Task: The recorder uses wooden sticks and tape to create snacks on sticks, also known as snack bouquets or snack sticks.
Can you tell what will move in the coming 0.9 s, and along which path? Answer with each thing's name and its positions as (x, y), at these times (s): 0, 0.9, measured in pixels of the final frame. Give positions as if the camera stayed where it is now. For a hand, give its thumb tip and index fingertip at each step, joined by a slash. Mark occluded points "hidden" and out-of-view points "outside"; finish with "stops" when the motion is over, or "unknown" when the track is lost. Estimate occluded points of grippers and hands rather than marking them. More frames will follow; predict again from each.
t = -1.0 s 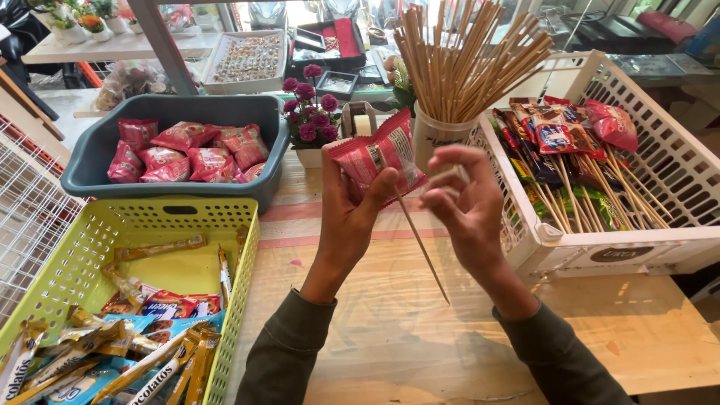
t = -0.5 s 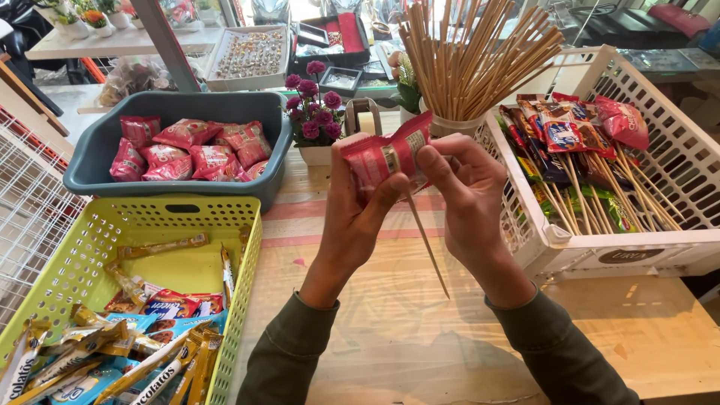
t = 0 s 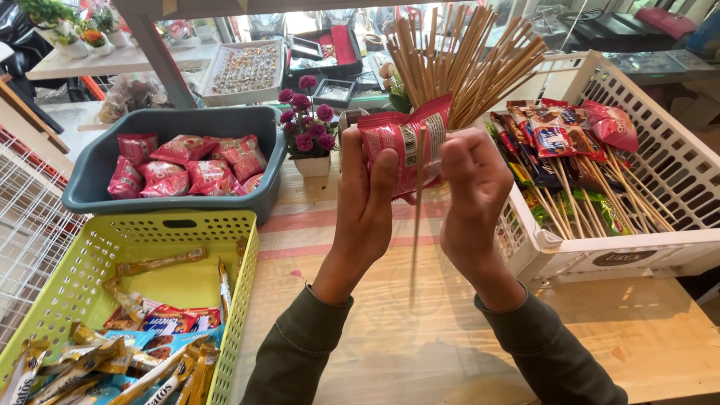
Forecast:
pink snack packet on a wooden stick: (405, 146) (435, 132)
left hand: (387, 150)/(390, 139) (430, 141)/(415, 125)
right hand: (450, 144)/(443, 154) (458, 139)/(476, 160)

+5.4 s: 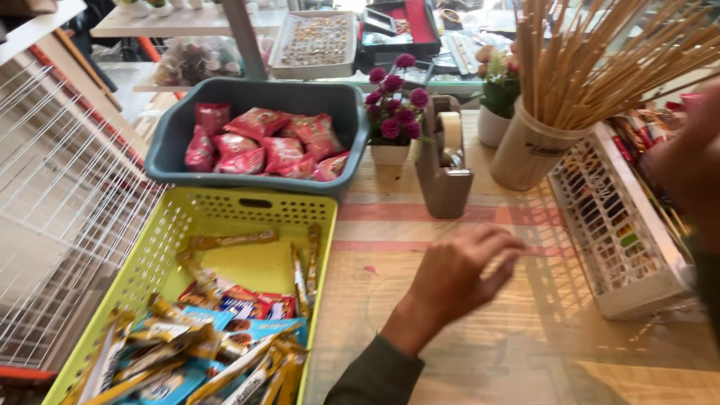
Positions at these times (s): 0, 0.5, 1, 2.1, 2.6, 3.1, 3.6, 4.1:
red and white snack bar: (266, 301) (266, 301) (246, 296) (461, 282) (479, 290) stops
left hand: (521, 267)/(522, 255) (460, 253)/(458, 229) (451, 240)/(450, 230) (390, 210)/(400, 214) (445, 222)/(447, 229) (469, 238)/(464, 243) (467, 240)/(459, 244) (475, 266)/(466, 254)
right hand: (598, 134)/(603, 117) (269, 280)/(262, 268) (242, 312)/(257, 289) (488, 313)/(486, 286) (628, 90)/(630, 86) (594, 32)/(600, 24) (576, 45)/(581, 50) (540, 115)/(538, 129)

